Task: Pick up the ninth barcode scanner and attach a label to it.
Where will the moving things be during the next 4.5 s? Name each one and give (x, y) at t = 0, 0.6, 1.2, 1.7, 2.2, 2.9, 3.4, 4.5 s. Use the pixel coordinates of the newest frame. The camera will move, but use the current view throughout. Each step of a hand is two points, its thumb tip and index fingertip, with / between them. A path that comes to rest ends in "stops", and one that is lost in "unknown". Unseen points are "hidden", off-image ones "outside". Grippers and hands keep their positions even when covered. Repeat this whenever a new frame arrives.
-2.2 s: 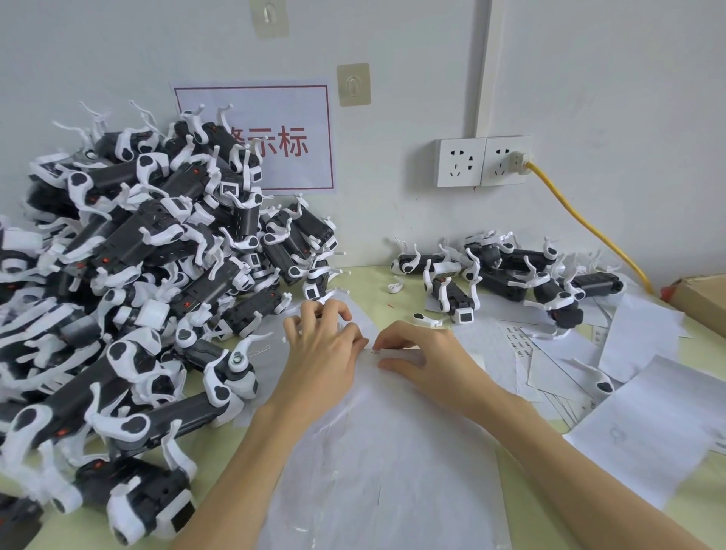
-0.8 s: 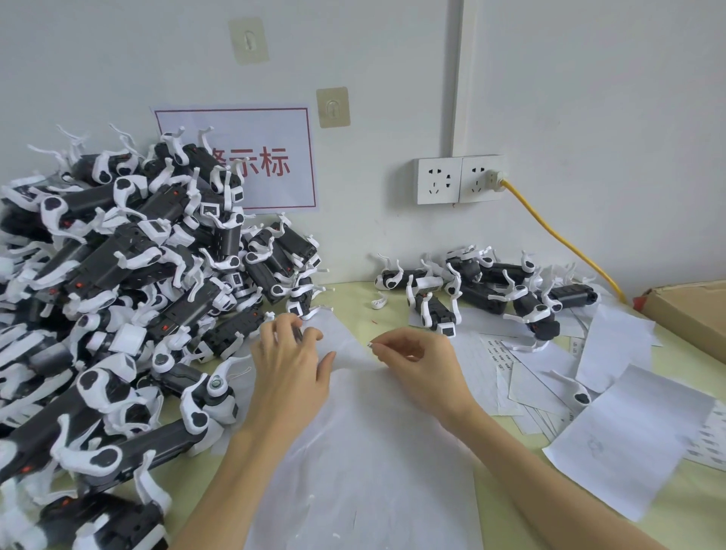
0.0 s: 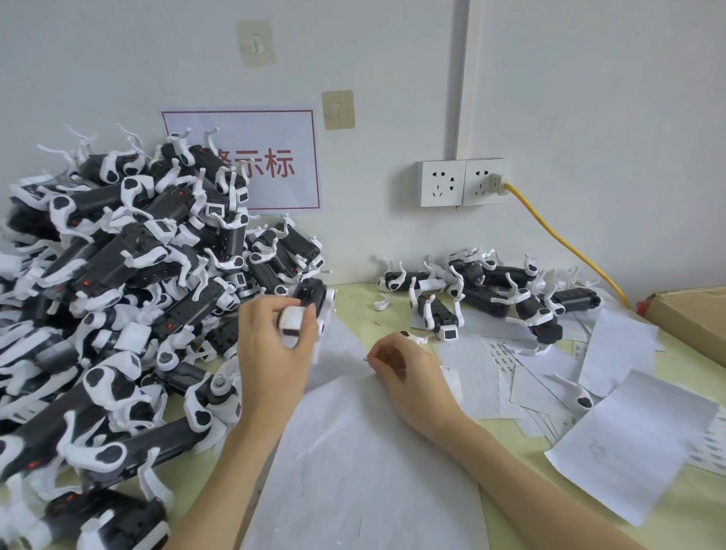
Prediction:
black and white scanner device: (304, 308) (347, 323) (359, 335) (361, 352) stops
small label sticker: (368, 359) (412, 295) (373, 316) (368, 330) (369, 336) (370, 340) (370, 343) (365, 337)
left hand: (311, 310)/(296, 307) (363, 341)/(344, 306) (374, 334)/(345, 285) (355, 346)/(357, 306) (358, 347)/(360, 310) (361, 351)/(361, 312) (365, 354)/(367, 313) (358, 350)/(364, 308)
right hand: (375, 361)/(375, 361) (414, 305)/(411, 300) (377, 322)/(381, 316) (372, 334)/(374, 321) (375, 339)/(375, 325) (375, 340)/(374, 336) (374, 343)/(374, 340) (380, 341)/(365, 338)

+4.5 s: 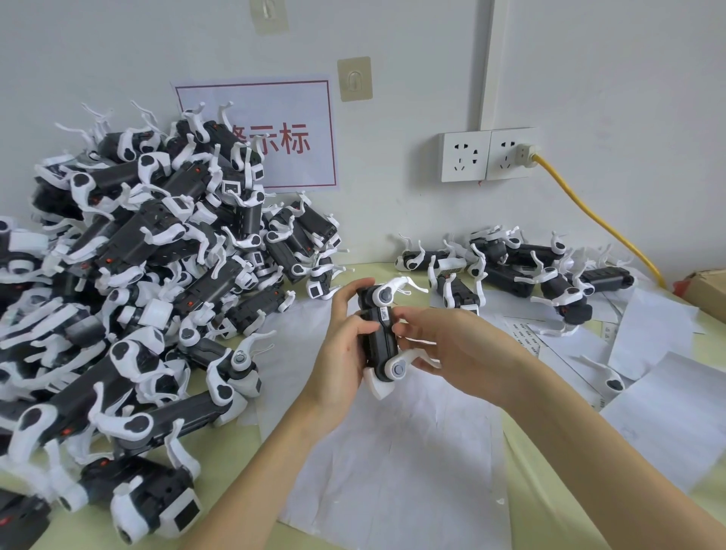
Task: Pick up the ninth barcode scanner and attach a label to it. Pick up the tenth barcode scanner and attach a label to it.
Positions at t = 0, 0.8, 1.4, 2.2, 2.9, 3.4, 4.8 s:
black and white scanner device: (380, 335) (382, 340) (378, 351) (394, 301) (390, 301) outside hidden
wide blank backing sheet: (670, 422) (670, 422) (670, 422) (670, 422) (670, 422) (670, 422) (461, 300)
left hand: (377, 327)/(383, 285) (390, 318)/(390, 294) (378, 338)/(397, 297) (374, 302)/(371, 300) (347, 285)/(359, 286) (329, 285)/(358, 300) (453, 386)/(447, 299)
right hand: (399, 319)/(384, 316) (401, 323)/(384, 321) (389, 325)/(379, 305) (413, 292)/(433, 278) (411, 304)/(408, 305) outside (516, 325)/(510, 325)

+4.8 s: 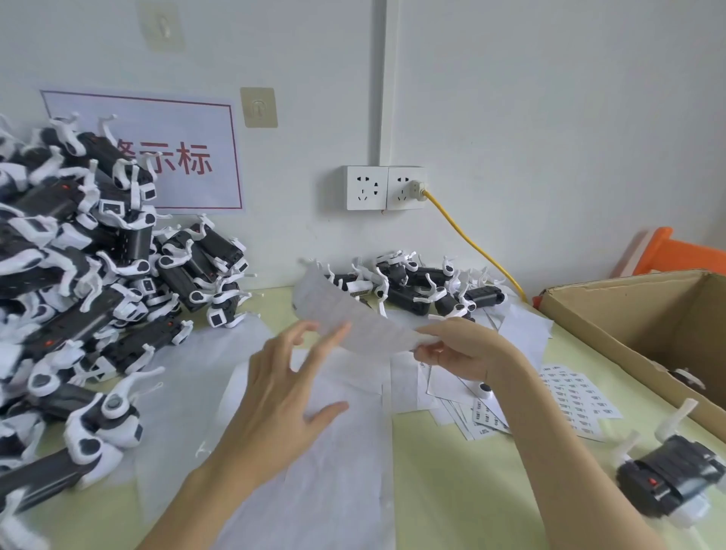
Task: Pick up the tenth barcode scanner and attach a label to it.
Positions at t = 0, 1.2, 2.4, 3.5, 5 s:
black and white scanner device: (225, 306) (225, 306) (225, 306) (225, 306) (224, 290)
sheet of printed labels: hidden hidden (484, 396) (350, 315) (313, 385)
wide blank backing sheet: (357, 322) (343, 361) (306, 364) (306, 364) hidden
narrow blank backing sheet: (525, 333) (525, 333) (470, 353) (481, 343) (481, 343)
left hand: (352, 406)/(343, 323) (322, 403)/(326, 394) (320, 402)/(328, 389) (328, 360)/(308, 315) (244, 315)/(241, 301)
right hand: (410, 342)/(405, 342) (402, 378)/(416, 353) (467, 376)/(511, 361) (360, 299)/(362, 307) (319, 372)/(311, 351)

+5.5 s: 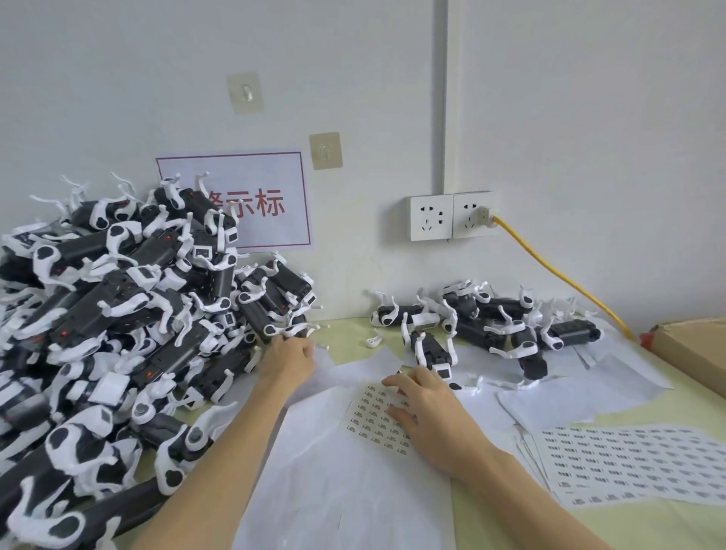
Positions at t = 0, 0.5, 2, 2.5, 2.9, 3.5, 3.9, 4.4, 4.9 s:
black and white scanner device: (295, 327) (363, 318) (377, 359) (379, 365) (374, 365) (367, 361) (373, 366) (394, 367) (341, 395)
left hand: (302, 348)/(311, 358) (361, 350)/(360, 340) (368, 392)/(354, 331) (368, 381)/(348, 330) (353, 363)/(349, 337) (359, 377)/(353, 349) (362, 374)/(352, 365) (375, 359)/(364, 375) (275, 332)/(321, 363)
right hand: (389, 403)/(384, 375) (427, 361)/(413, 353) (421, 341)/(403, 330) (410, 364)/(397, 354) (403, 353)/(394, 354) (408, 357)/(401, 341) (399, 363)/(395, 377) (416, 355)/(386, 365) (358, 429)/(367, 361)

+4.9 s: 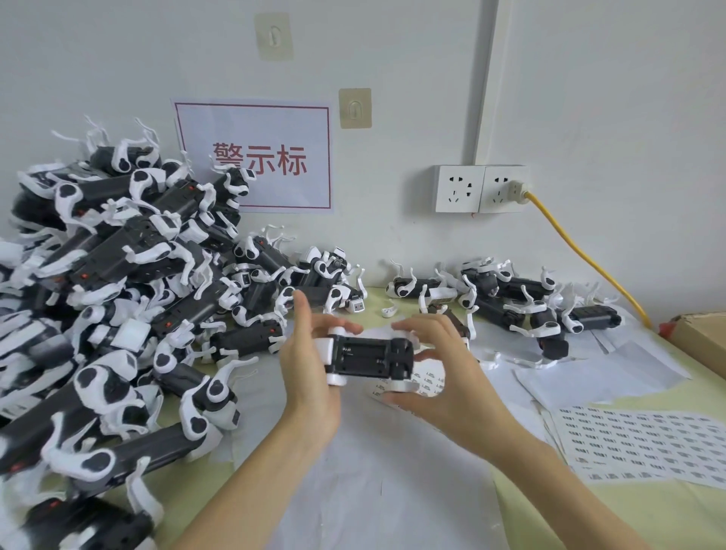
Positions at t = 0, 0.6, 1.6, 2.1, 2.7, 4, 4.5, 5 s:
black and white scanner device: (369, 357) (384, 329) (377, 335) (381, 339) (377, 336) (363, 305) (387, 328) (401, 350)
small label sticker: hidden hidden hidden hidden (386, 351) (423, 321) (419, 329) (410, 335)
sheet of printed labels: (417, 381) (417, 381) (404, 401) (409, 405) (403, 406) (432, 435) stops
left hand: (305, 290)/(347, 325) (380, 329)/(379, 316) (377, 348)/(388, 363) (383, 349)/(381, 365) (376, 344)/(377, 361) (382, 325)/(341, 266) (418, 357)/(385, 284) (413, 355)/(405, 290)
right hand: (382, 392)/(395, 326) (454, 312)/(427, 318) (398, 372)/(394, 355) (405, 370)/(398, 357) (403, 363)/(389, 345) (425, 328)/(425, 316) (430, 326)/(419, 327) (417, 338)/(406, 339)

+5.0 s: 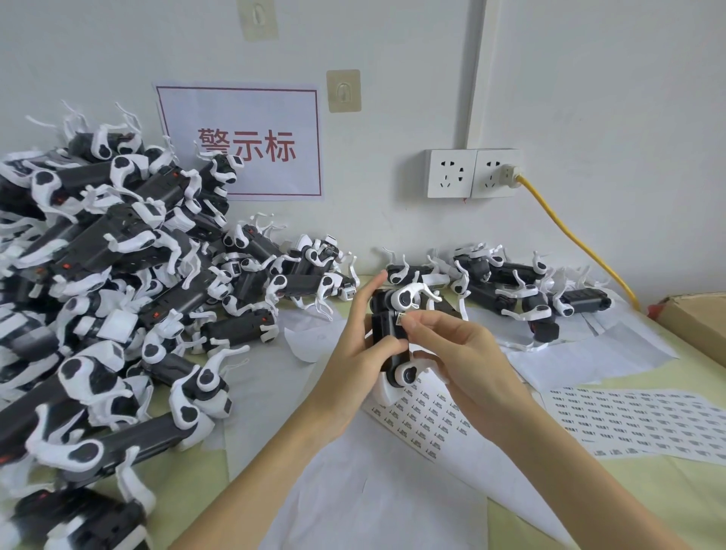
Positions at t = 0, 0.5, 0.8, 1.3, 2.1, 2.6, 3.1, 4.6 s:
left hand: (404, 340)/(395, 274) (401, 338)/(397, 274) (403, 335)/(394, 274) (402, 326)/(395, 271) (387, 328)/(396, 297) (390, 324)/(400, 288) (391, 339)/(404, 287) (376, 341)/(402, 278)
right hand: (408, 322)/(397, 324) (408, 317)/(400, 322) (406, 322)/(399, 325) (407, 323)/(401, 326) (399, 322)/(399, 320) (409, 313)/(403, 312) (398, 325)/(401, 321) (389, 347)/(392, 331)

